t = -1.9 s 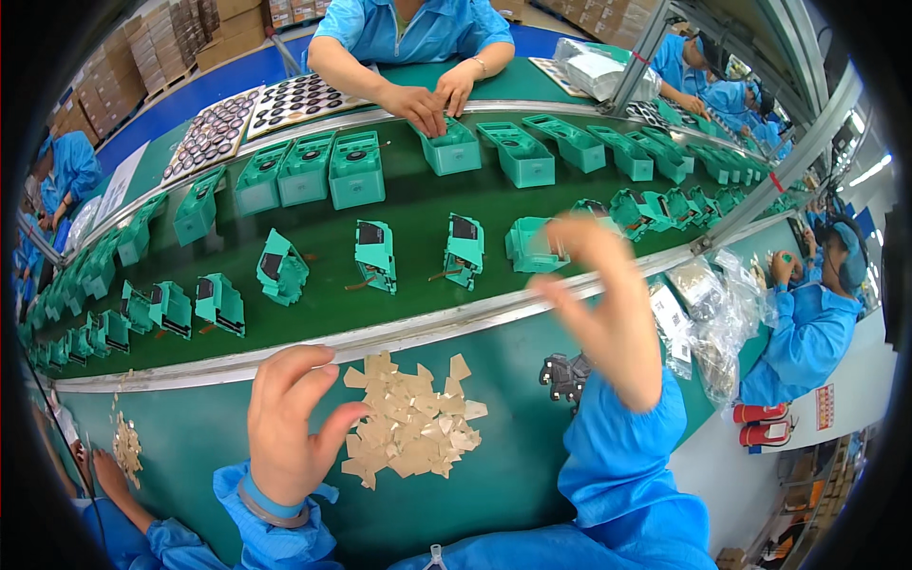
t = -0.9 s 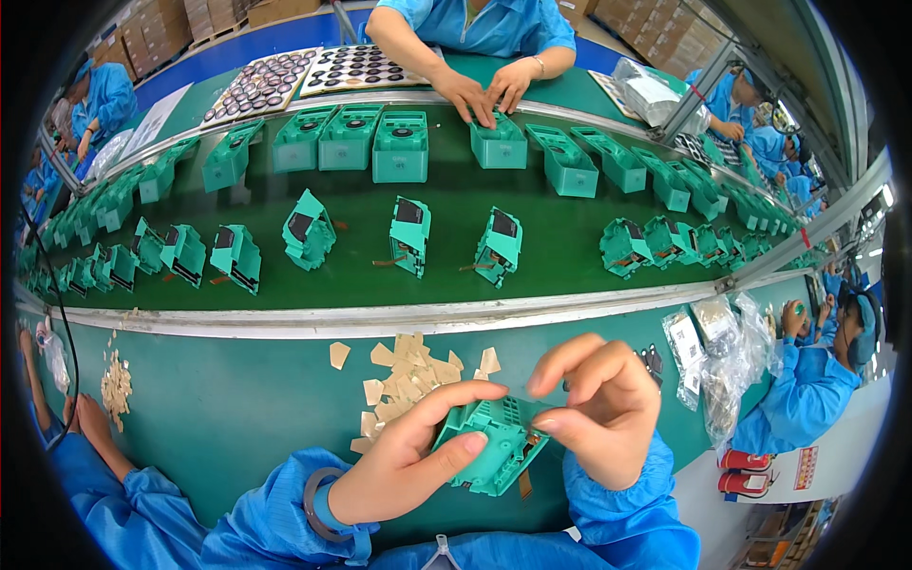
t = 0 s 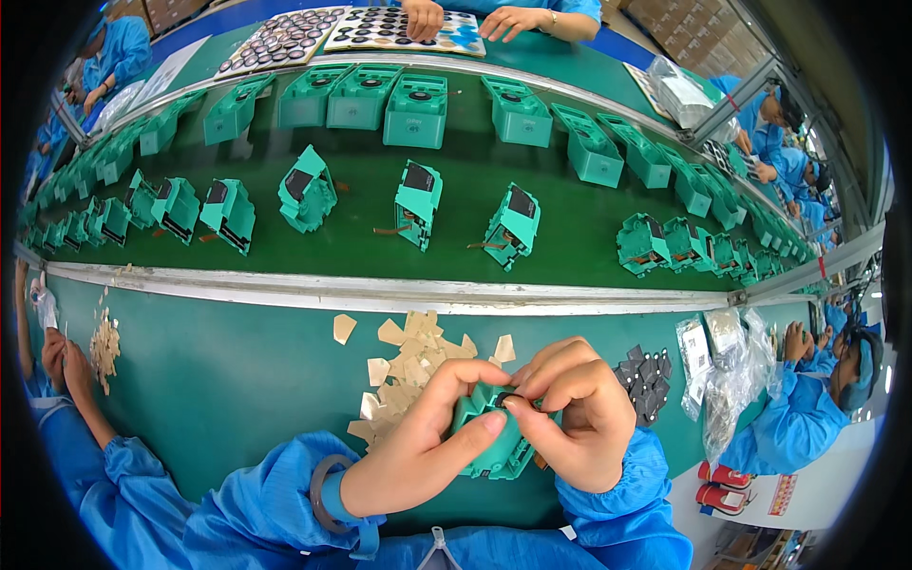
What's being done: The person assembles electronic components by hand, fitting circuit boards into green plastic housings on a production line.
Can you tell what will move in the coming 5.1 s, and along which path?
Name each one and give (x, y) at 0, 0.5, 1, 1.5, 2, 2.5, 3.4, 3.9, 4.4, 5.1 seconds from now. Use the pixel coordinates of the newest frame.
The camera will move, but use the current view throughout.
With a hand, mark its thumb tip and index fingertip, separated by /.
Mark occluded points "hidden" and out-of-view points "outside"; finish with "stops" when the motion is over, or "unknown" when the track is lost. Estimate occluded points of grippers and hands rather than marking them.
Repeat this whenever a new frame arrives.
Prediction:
green plastic housing: (494, 432) (503, 429) (519, 430) (522, 412) (539, 414) (554, 423) (559, 424) (571, 423) (581, 422) (585, 408)
black flexible circuit sticker: (516, 398) (522, 392) (541, 391) (540, 420) (553, 450) (580, 431) (592, 435) (604, 437) (616, 435) (633, 441)
left hand: (497, 421)/(504, 380) (510, 417)/(515, 380) (525, 416)/(529, 392) (524, 436)/(513, 384) (522, 461)/(527, 403) (533, 466)/(529, 445) (522, 468)/(523, 436) (528, 467)/(530, 415) (536, 460)/(556, 444) (561, 452)/(582, 416)
right hand: (507, 404)/(548, 406) (519, 405)/(555, 402) (535, 399)/(572, 397) (545, 430)/(577, 419) (550, 477)/(588, 459) (567, 450)/(601, 424) (592, 441)/(615, 420) (600, 441)/(626, 421) (615, 442)/(639, 422) (634, 438)/(658, 429)

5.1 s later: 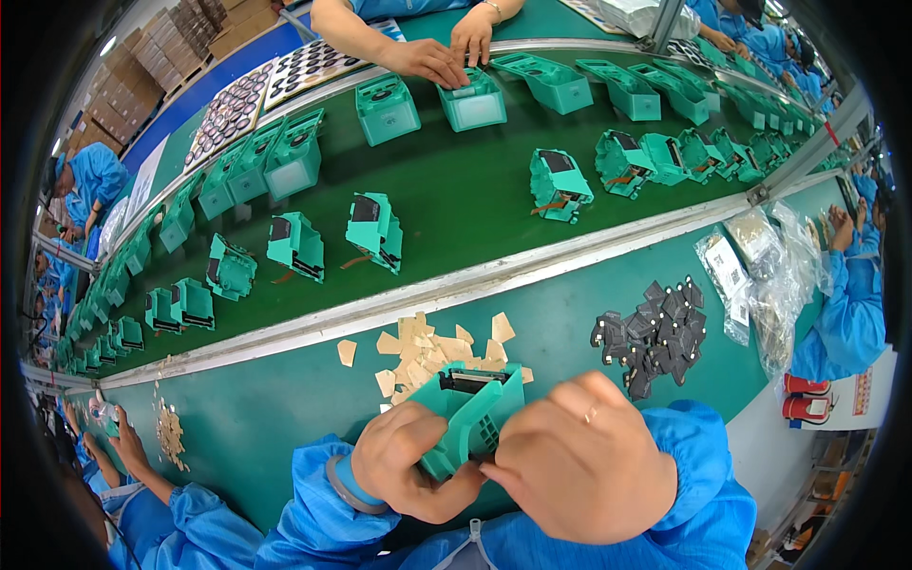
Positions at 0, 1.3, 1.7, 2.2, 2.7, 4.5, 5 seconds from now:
green plastic housing: (465, 413) (485, 402) (492, 398) (497, 398) (499, 342) (454, 191) (454, 191)
black flexible circuit sticker: (482, 463) (525, 434) (538, 427) (524, 432) (495, 356) (456, 185) (456, 185)
left hand: (466, 458)/(450, 425) (495, 445)/(499, 435) (501, 446)/(515, 451) (511, 444)/(533, 471) (481, 381)/(479, 336) (591, 393)/(598, 375) (596, 379)/(604, 364)
right hand: (498, 456)/(512, 451) (540, 431)/(561, 410) (543, 432)/(564, 400) (552, 412)/(546, 312) (686, 257)/(662, 188) (623, 376)/(629, 354) (626, 372)/(624, 352)

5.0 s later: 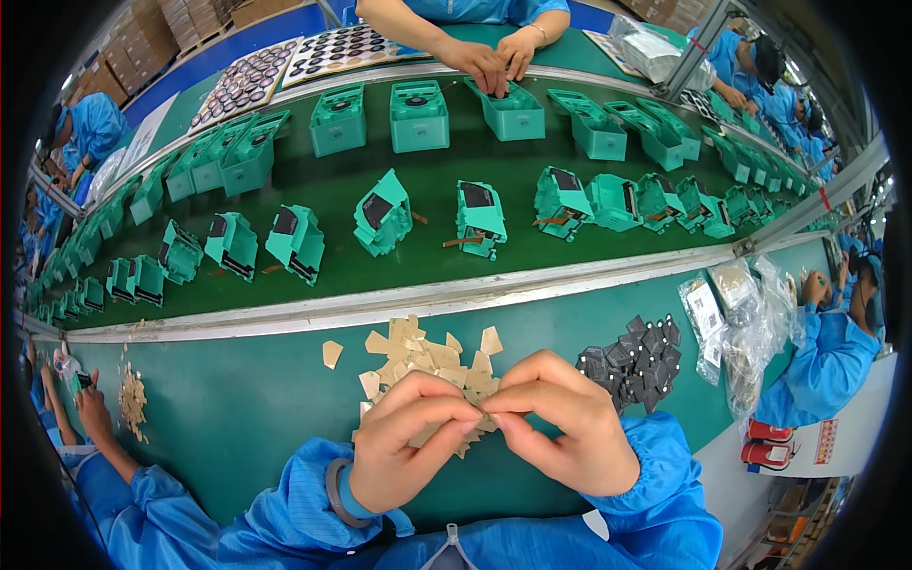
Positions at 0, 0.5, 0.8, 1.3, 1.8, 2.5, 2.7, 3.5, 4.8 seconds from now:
black flexible circuit sticker: (482, 412) (492, 403) (498, 398) (513, 393) (525, 389) (493, 333) (503, 331) (568, 372) (577, 368)
tan backing paper: hidden hidden hidden hidden hidden hidden hidden (571, 367) (611, 341)
left hand: (470, 423)/(477, 411) (483, 415)/(487, 402) (489, 413)/(493, 395) (501, 408)/(506, 394) (512, 404)/(516, 389) (477, 356)/(474, 340) (493, 360)/(492, 346) (551, 388)/(556, 364) (564, 385)/(569, 373)
right hand: (499, 423)/(494, 405) (511, 413)/(502, 395) (513, 409)/(508, 390) (530, 404)/(520, 388) (540, 399)/(533, 385) (544, 408)/(543, 395) (559, 371)/(549, 361) (585, 368)/(584, 354) (626, 340)/(631, 327)

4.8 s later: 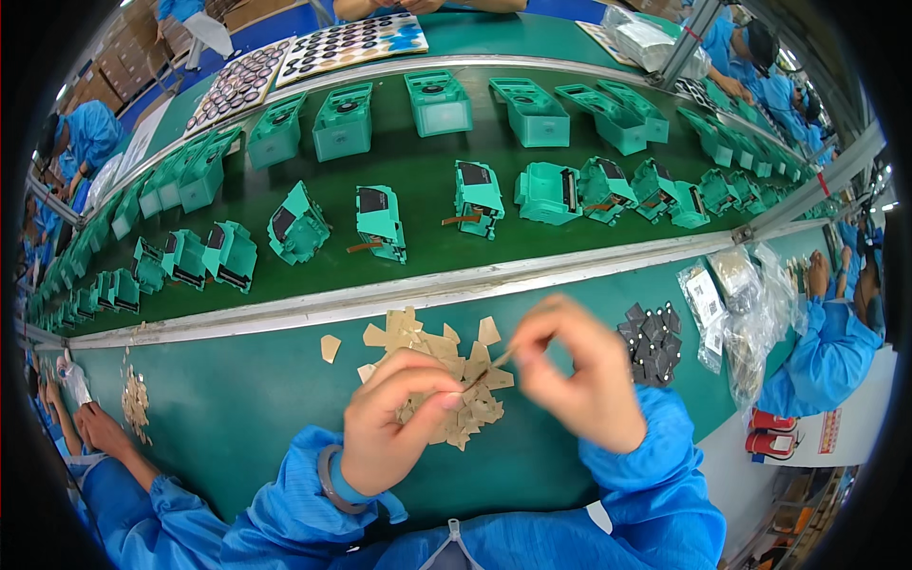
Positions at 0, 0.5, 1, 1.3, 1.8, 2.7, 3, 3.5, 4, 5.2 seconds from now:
green plastic housing: (547, 192) (547, 192) (547, 192) (547, 192) (577, 489) (528, 376) (538, 375) (551, 370) (554, 369) (552, 333)
black flexible circuit sticker: (467, 385) (468, 465) (846, 190) (542, 137) (640, 333) (580, 321) (574, 315) (576, 315) (587, 325) (578, 380)
left hand: (453, 402)/(454, 390) (447, 470)/(426, 384) (448, 431)/(438, 417) (511, 492)/(550, 489) (570, 523)/(636, 456) (548, 364)/(537, 308) (551, 356)/(545, 307) (555, 343)/(550, 308) (562, 342)/(556, 309) (570, 357)/(559, 316)
right hand: (522, 359)/(524, 346) (510, 412)/(497, 399) (767, 220)/(820, 201) (561, 210)/(557, 142) (635, 507)/(634, 340) (566, 341)/(596, 315) (560, 328)/(591, 312) (564, 324)/(595, 313) (569, 335)/(598, 325) (581, 382)/(606, 381)

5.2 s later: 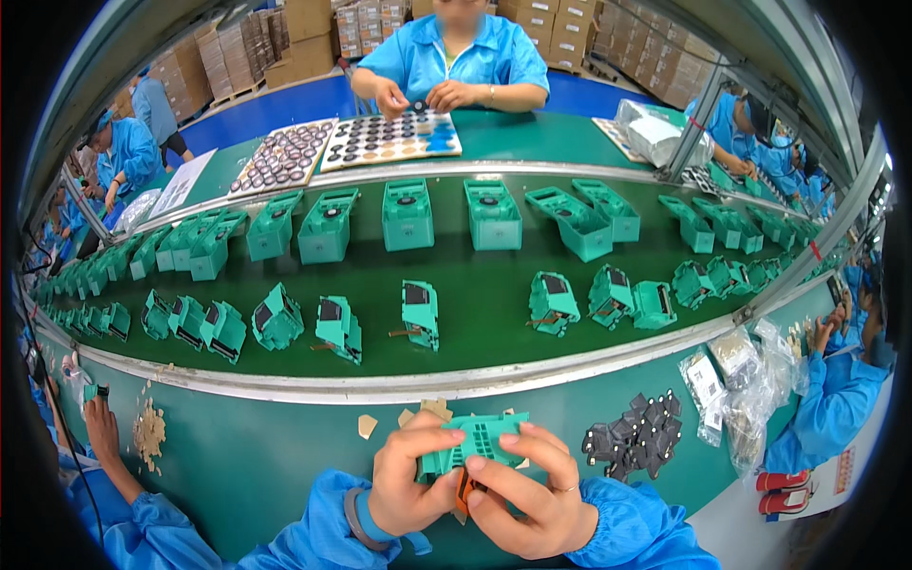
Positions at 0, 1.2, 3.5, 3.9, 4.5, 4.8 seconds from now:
green plastic housing: (476, 443) (468, 445) hidden hidden (561, 413) (537, 405)
black flexible circuit sticker: (466, 492) hidden hidden hidden (608, 406) (584, 382)
left hand: (467, 470)/(451, 435) (477, 486)/(452, 441) unknown
right hand: (474, 493)/(489, 497) (496, 505)/(493, 502) unknown

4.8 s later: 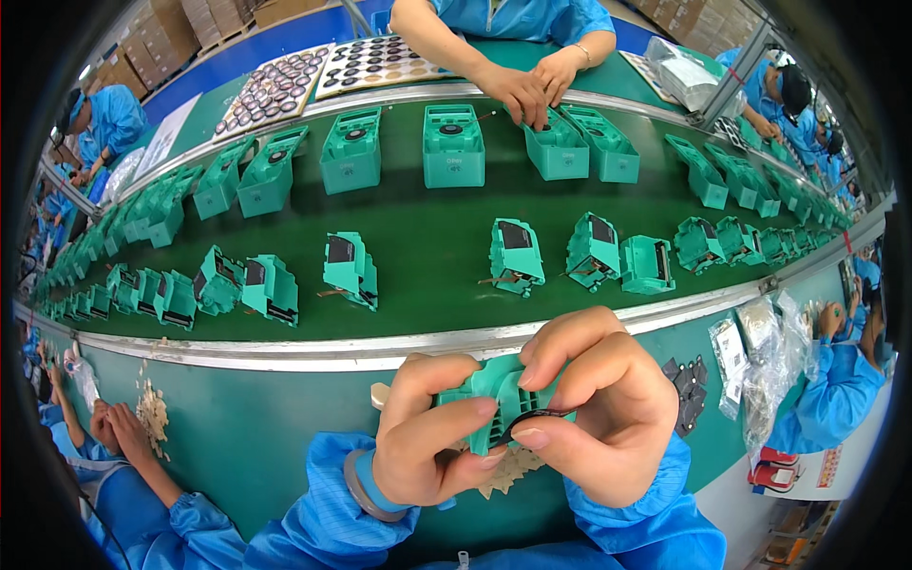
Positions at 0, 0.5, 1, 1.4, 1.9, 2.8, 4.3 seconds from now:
green plastic housing: (493, 403) (500, 415) (512, 408) (526, 410) (546, 411) (579, 418) (630, 392)
black flexible circuit sticker: (536, 416) (520, 432) (536, 427) (548, 435) (562, 434) (602, 438) (650, 411)
left hand: (513, 452)/(495, 403) (510, 452)/(480, 436) (502, 437)/(491, 380) (507, 450)/(495, 385) (532, 436)/(535, 437) (565, 442)/(566, 456) (613, 438)/(607, 432)
right hand: (507, 439)/(554, 411) (514, 440)/(555, 426) (524, 439)/(567, 423) (535, 446)/(577, 428) (550, 444)/(587, 421) (600, 444)/(625, 419) (635, 418)/(679, 403)

